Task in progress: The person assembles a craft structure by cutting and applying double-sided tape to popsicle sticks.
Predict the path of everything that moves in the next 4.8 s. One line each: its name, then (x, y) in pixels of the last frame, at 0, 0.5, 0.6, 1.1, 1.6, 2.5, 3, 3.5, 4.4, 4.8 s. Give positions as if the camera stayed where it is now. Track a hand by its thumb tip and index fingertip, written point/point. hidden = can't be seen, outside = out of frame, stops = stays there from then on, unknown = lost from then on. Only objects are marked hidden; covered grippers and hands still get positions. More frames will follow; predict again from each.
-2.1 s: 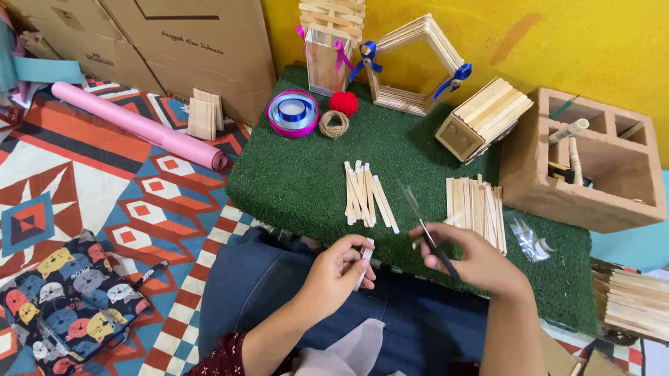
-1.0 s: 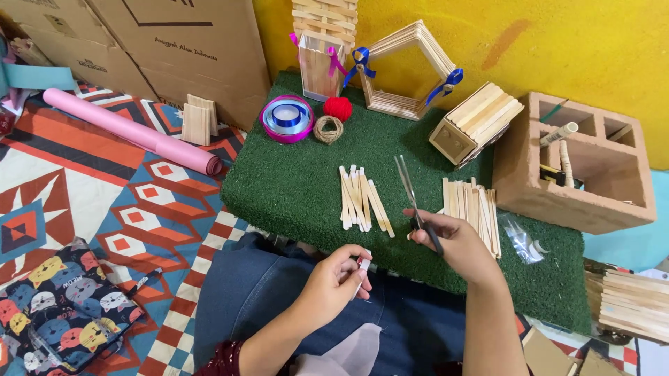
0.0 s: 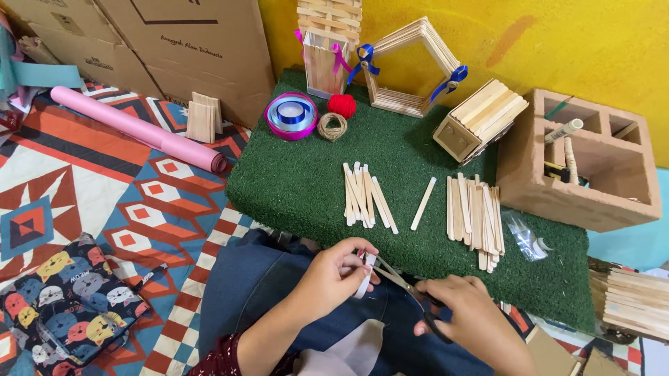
black-handled scissors: (410, 289) (413, 297) (412, 297) (412, 298) (409, 298) (421, 292) (403, 227) (406, 216) stops
white double-sided tape roll: (364, 276) (370, 295) (369, 296) (371, 299) (371, 300) (372, 296) (340, 252) (339, 256) (370, 280) (363, 265)
wooden popsicle stick: (423, 204) (423, 204) (423, 204) (423, 204) (423, 204) (423, 204) (423, 204) (423, 204) (429, 201) (414, 191)
left hand: (365, 275)/(375, 255) (374, 295)/(387, 280) (374, 294)/(387, 279) (375, 297)/(389, 282) (377, 297)/(390, 285) (372, 299)/(386, 280) (333, 252)/(333, 223) (335, 255)/(335, 227) (371, 280)/(357, 227) (366, 275)/(373, 247)
right hand: (412, 337)/(416, 295) (417, 344)/(418, 307) (417, 346)/(418, 307) (415, 347)/(417, 304) (414, 347)/(416, 307) (416, 340)/(432, 291) (411, 262)/(419, 240) (411, 240)/(417, 234) (420, 217)/(433, 204) (420, 211)/(434, 196)

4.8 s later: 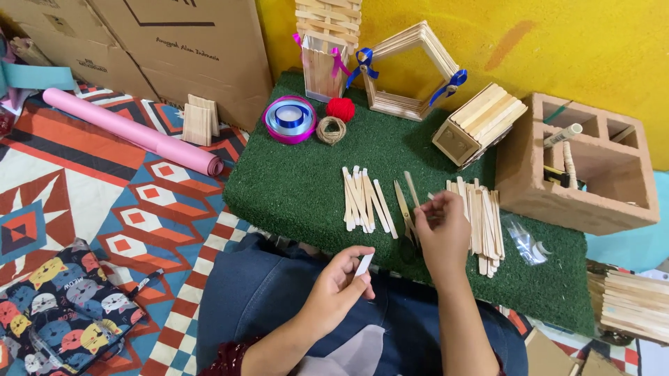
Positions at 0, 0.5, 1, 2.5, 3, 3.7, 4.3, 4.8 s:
black-handled scissors: (407, 220) (407, 220) (407, 220) (407, 220) (407, 220) (411, 224) (427, 260) (406, 289)
white double-sided tape roll: (362, 269) (354, 259) (352, 257) (347, 256) (350, 251) (364, 268) (355, 273) (359, 283)
wooden popsicle stick: (413, 194) (353, 263) (351, 264) (368, 203) stops
left hand: (365, 280)/(372, 251) (355, 263)/(366, 253) (354, 265)/(364, 255) (352, 268)/(344, 232) (367, 286)/(363, 238) (365, 279)/(372, 265) (357, 270)/(365, 250) (363, 281)/(376, 259)
right hand: (418, 214)/(433, 199) (402, 277)/(401, 273) (388, 284)/(388, 279) (387, 232)/(390, 226) (369, 270)/(369, 253) (414, 252)/(422, 231) (416, 296)/(413, 259) (402, 349)/(413, 297)

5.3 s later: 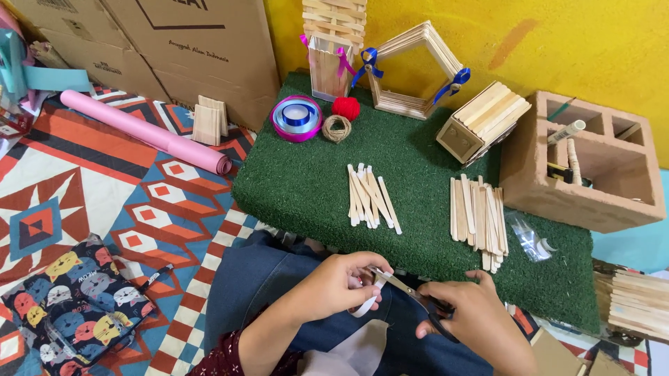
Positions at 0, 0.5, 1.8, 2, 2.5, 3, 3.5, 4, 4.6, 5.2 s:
black-handled scissors: (413, 294) (414, 296) (418, 227) stops
white double-sided tape roll: (367, 294) (369, 297) (366, 280) (368, 282) (385, 284) (390, 284) (382, 288) (369, 269) (361, 267) (370, 283)
wooden popsicle stick: hidden hidden hidden hidden hidden hidden hidden (480, 219) (377, 284) (385, 304)
left hand: (372, 296)/(389, 275) (373, 300)/(389, 279) (366, 283)/(375, 249) (369, 286)/(379, 249) (381, 296)/(395, 249) (386, 296)/(394, 252) (383, 284)/(373, 234) (380, 270)/(383, 269) (378, 283)/(383, 256) (386, 312)/(398, 283)
right hand: (413, 341)/(422, 302) (414, 346)/(421, 305) (417, 250)/(434, 248) (427, 252)/(428, 242) (394, 263)/(397, 258) (398, 261)/(401, 254) (455, 225)/(466, 219) (473, 237)/(476, 224) (400, 299)/(402, 284) (413, 290)/(409, 276)

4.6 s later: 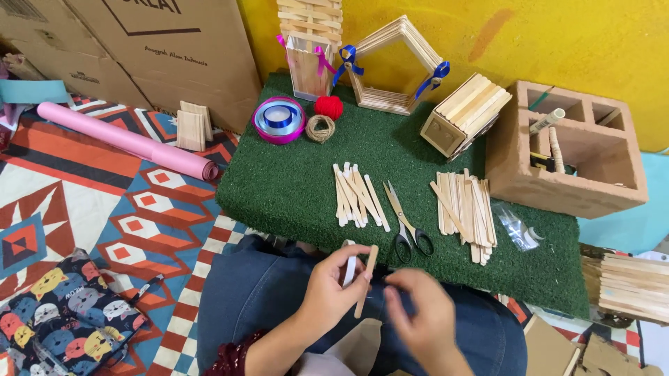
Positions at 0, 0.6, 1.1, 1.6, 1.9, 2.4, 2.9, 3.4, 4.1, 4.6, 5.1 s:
black-handled scissors: (402, 218) (402, 218) (402, 218) (402, 218) (402, 218) (402, 218) (402, 218) (402, 218) (401, 219) (411, 221) (400, 284)
white double-sided tape roll: (349, 265) (358, 281) (359, 281) (359, 281) (360, 278) (356, 275) (351, 260) (358, 261) (362, 270) (355, 273) (354, 282)
wooden popsicle stick: (366, 281) (374, 301) (373, 300) (374, 299) (378, 294) (374, 285) (418, 201) (410, 203) stops
left hand: (366, 280)/(370, 253) (376, 308)/(386, 279) (374, 306)/(384, 277) (373, 306)/(385, 275) (374, 308)/(390, 278) (373, 286)/(378, 256) (354, 266)/(356, 243) (362, 278)/(363, 247) (358, 274)/(367, 250) (352, 272)/(358, 254) (356, 278)/(363, 260)
right hand: (389, 294)/(390, 279) (401, 285)/(396, 272) (394, 284)/(390, 270) (393, 282)/(391, 272) (399, 278)/(400, 275) (367, 317)/(371, 287) (418, 231)/(429, 224) (372, 265)/(369, 251) (411, 254)/(418, 238) (421, 254)/(416, 226) (407, 331)/(411, 295)

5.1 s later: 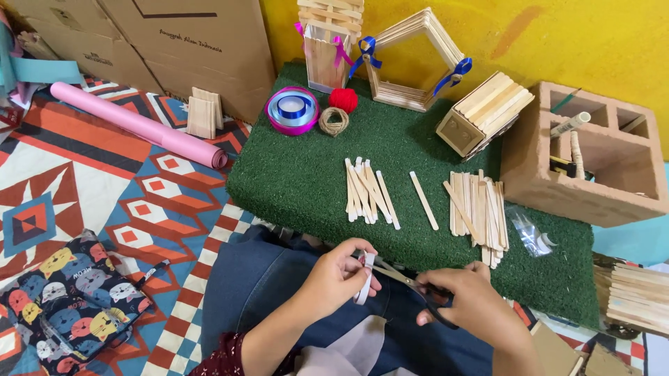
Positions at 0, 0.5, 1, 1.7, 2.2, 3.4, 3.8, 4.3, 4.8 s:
black-handled scissors: (410, 282) (412, 288) (414, 294) (409, 293) (410, 293) (419, 225) (413, 220) stops
white double-sided tape roll: (364, 278) (371, 294) (371, 299) (375, 286) (374, 282) (369, 288) (370, 288) (376, 277) (366, 280)
left hand: (365, 274)/(374, 256) (375, 294)/(386, 275) (376, 299)/(388, 280) (368, 300)/(385, 276) (372, 299)/(388, 284) (370, 288)/(387, 261) (371, 287)/(383, 259) (372, 281)/(370, 231) (375, 282)/(387, 253)
right hand: (415, 330)/(420, 294) (420, 336)/(420, 298) (425, 342)/(424, 307) (414, 342)/(418, 294) (417, 340)/(423, 302) (405, 251)/(435, 241) (393, 269)/(385, 259) (403, 271)/(400, 265) (437, 230)/(446, 214)

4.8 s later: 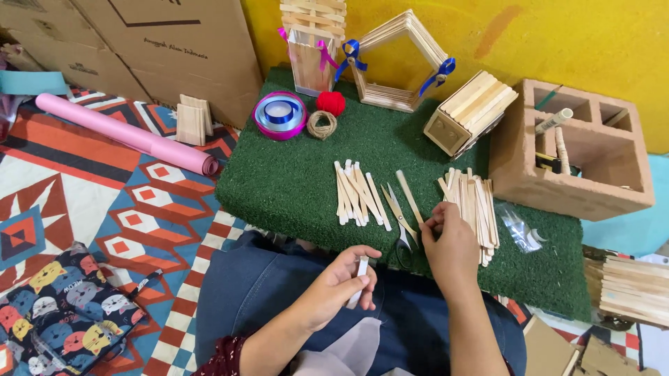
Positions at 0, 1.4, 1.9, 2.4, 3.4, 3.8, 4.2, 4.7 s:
white double-sided tape roll: (358, 282) (345, 253) (342, 251) (345, 251) (343, 250) (341, 248) (341, 250) (359, 256)
wooden popsicle stick: (411, 200) (354, 255) (359, 256) (362, 260) (362, 257) (359, 253) (389, 204) (381, 201)
left hand: (367, 284)/(378, 254) (369, 265)/(372, 261) (372, 268)/(373, 268) (377, 272)/(376, 274) (374, 274)/(375, 271) (371, 273)/(370, 275) (350, 262)/(346, 221) (361, 285)/(358, 228)
right hand: (427, 229)/(435, 213) (385, 279)/(406, 259) (386, 282)/(400, 261) (384, 280)/(398, 263) (384, 284)/(396, 270) (378, 283)/(390, 263) (398, 243)/(397, 237) (372, 272)/(366, 253)

